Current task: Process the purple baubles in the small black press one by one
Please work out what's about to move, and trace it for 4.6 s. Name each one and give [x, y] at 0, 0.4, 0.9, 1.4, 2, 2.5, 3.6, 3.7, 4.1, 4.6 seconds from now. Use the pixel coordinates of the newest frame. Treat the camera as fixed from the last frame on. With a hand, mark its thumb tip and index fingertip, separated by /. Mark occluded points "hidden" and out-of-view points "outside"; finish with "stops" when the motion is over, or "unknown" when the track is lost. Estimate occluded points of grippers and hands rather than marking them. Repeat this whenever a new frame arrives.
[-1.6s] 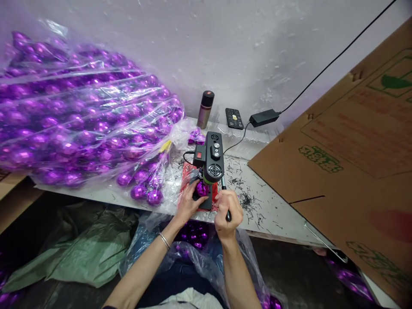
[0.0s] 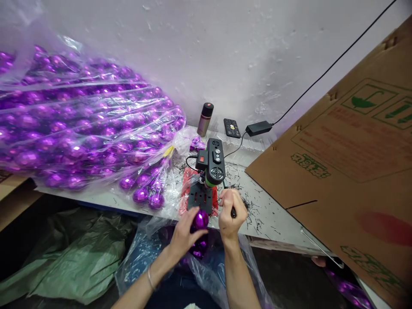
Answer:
purple bauble: hidden hidden [174, 153] [173, 156] [182, 185] [194, 191] [196, 188] [196, 189] [201, 192] [203, 193]
left hand: [205, 230]/[200, 209] [186, 181]/[186, 173] [168, 168]/[167, 154] [175, 164]/[173, 152] [179, 186]/[182, 185] [198, 192]/[191, 181] [197, 188]/[195, 182] [199, 190]/[196, 183] [206, 196]/[201, 185] [205, 199]/[200, 185]

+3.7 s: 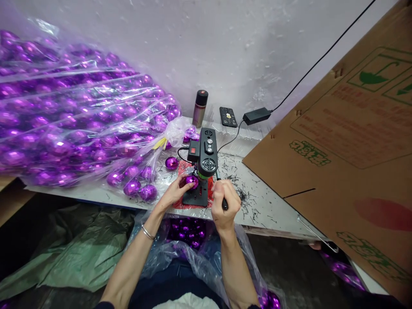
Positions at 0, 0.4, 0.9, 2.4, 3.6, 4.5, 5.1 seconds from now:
purple bauble: [191, 182] [197, 185] [199, 186] [197, 195] hidden hidden hidden
purple bauble: [171, 163] [171, 163] [171, 163] [171, 163] [175, 162] [194, 186] [191, 182]
left hand: [194, 183]/[192, 176] [202, 189]/[196, 178] [202, 192]/[196, 178] [202, 206]/[196, 189] [180, 161]/[176, 157] [197, 192]/[193, 181] [195, 185]/[190, 177]

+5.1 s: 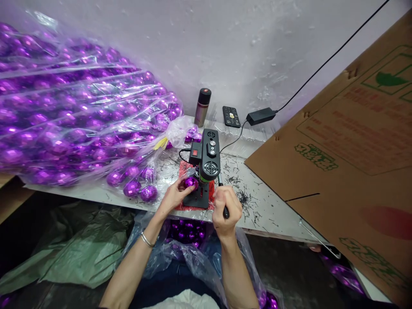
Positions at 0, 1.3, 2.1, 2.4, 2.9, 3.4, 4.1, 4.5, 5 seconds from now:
black press lever handle: [225, 208] [218, 213] [214, 209] [230, 205] [224, 209] [223, 211] [229, 203] [228, 204] [226, 205]
purple bauble: [191, 183] hidden [200, 187] [200, 187] [199, 233] hidden hidden hidden hidden
purple bauble: hidden hidden hidden hidden hidden hidden [170, 181] [185, 189] [195, 187]
right hand: [219, 193]/[212, 204] [215, 203]/[208, 210] [212, 205]/[206, 210] [224, 191]/[215, 203] [220, 195]/[212, 206] [220, 196]/[213, 209] [222, 186]/[218, 203] [222, 186]/[217, 202] [221, 189]/[215, 201]

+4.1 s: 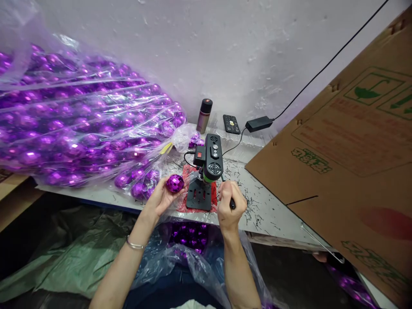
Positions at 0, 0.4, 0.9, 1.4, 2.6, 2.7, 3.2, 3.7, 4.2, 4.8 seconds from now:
black press lever handle: [232, 201] [231, 202] [229, 203] [229, 204] [221, 209] [220, 210] [220, 211] [232, 201] [225, 207] [227, 198]
large plastic bag of purple baubles: [82, 122] [82, 122] [82, 122] [82, 122] [82, 122] [82, 122] [82, 122] [82, 122] [82, 122] [58, 115]
purple bauble: [174, 184] [188, 191] [198, 190] [192, 184] [203, 189] [203, 190] [203, 191] [201, 190] hidden hidden
left hand: [172, 176]/[178, 175] [194, 190]/[188, 181] [203, 196]/[198, 182] [195, 184]/[192, 179] [206, 198]/[200, 184] [207, 198]/[200, 184] [207, 197]/[200, 184] [204, 197]/[197, 184] [200, 258]/[196, 255] [118, 169]/[91, 166]
right hand: [225, 185]/[221, 201] [225, 185]/[221, 200] [224, 188]/[218, 199] [224, 189]/[218, 200] [218, 202]/[211, 208] [218, 203]/[211, 209] [219, 204]/[211, 208] [227, 188]/[220, 202] [223, 193]/[216, 206] [218, 201]/[230, 192]

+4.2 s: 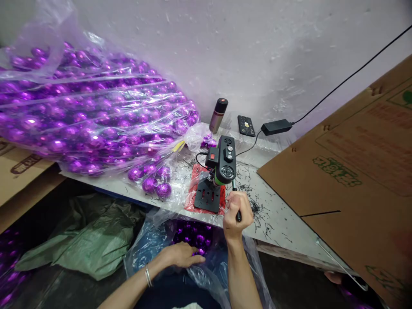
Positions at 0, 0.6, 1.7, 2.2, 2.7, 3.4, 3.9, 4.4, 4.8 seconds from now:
black press lever handle: [238, 212] [241, 202] stops
large plastic bag of purple baubles: [94, 113] [87, 109] [89, 95] [88, 101] [101, 104] [107, 109] stops
purple bauble: hidden hidden hidden hidden hidden hidden [195, 171] [175, 183] [201, 189]
left hand: [204, 258]/[200, 255] [132, 162]/[109, 157] [134, 122]/[119, 123] [121, 156]/[103, 149] [140, 141]/[122, 141] [184, 170]/[189, 167] [196, 177]/[198, 168] [172, 181]/[176, 180] [202, 190]/[198, 183]
right hand: [236, 197]/[227, 209] [230, 204]/[243, 196] [169, 162]/[169, 151] [165, 154]/[164, 145] [157, 170]/[156, 160] [161, 218]/[152, 209] [179, 240]/[171, 234] [180, 241]/[172, 237] [181, 246]/[173, 240]

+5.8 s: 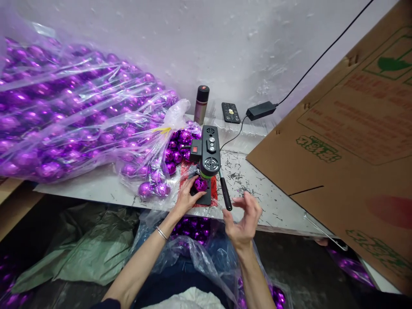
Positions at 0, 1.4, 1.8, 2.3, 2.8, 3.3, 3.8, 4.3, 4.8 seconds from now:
black press lever handle: [226, 195] [228, 202] [226, 203] [225, 204] [224, 204] [225, 202] [225, 204] [226, 204] [229, 201]
purple bauble: [201, 184] [202, 185] [205, 236] hidden hidden hidden hidden hidden hidden
purple bauble: hidden hidden hidden [172, 158] [172, 157] [181, 186] [192, 182] [192, 182] [196, 180]
left hand: [204, 191]/[198, 176] [205, 190]/[200, 176] [210, 251]/[205, 222] [179, 165]/[185, 160] [182, 162]/[175, 149] [177, 180]/[184, 175] [198, 187]/[191, 174] [198, 190]/[191, 177] [186, 187]/[182, 171]
right hand: [226, 210]/[248, 198] [222, 188]/[214, 199] [222, 188]/[213, 199] [220, 189]/[213, 201] [220, 189]/[213, 202] [220, 188]/[213, 199] [220, 189]/[213, 200] [220, 190]/[212, 201] [222, 184]/[215, 196]

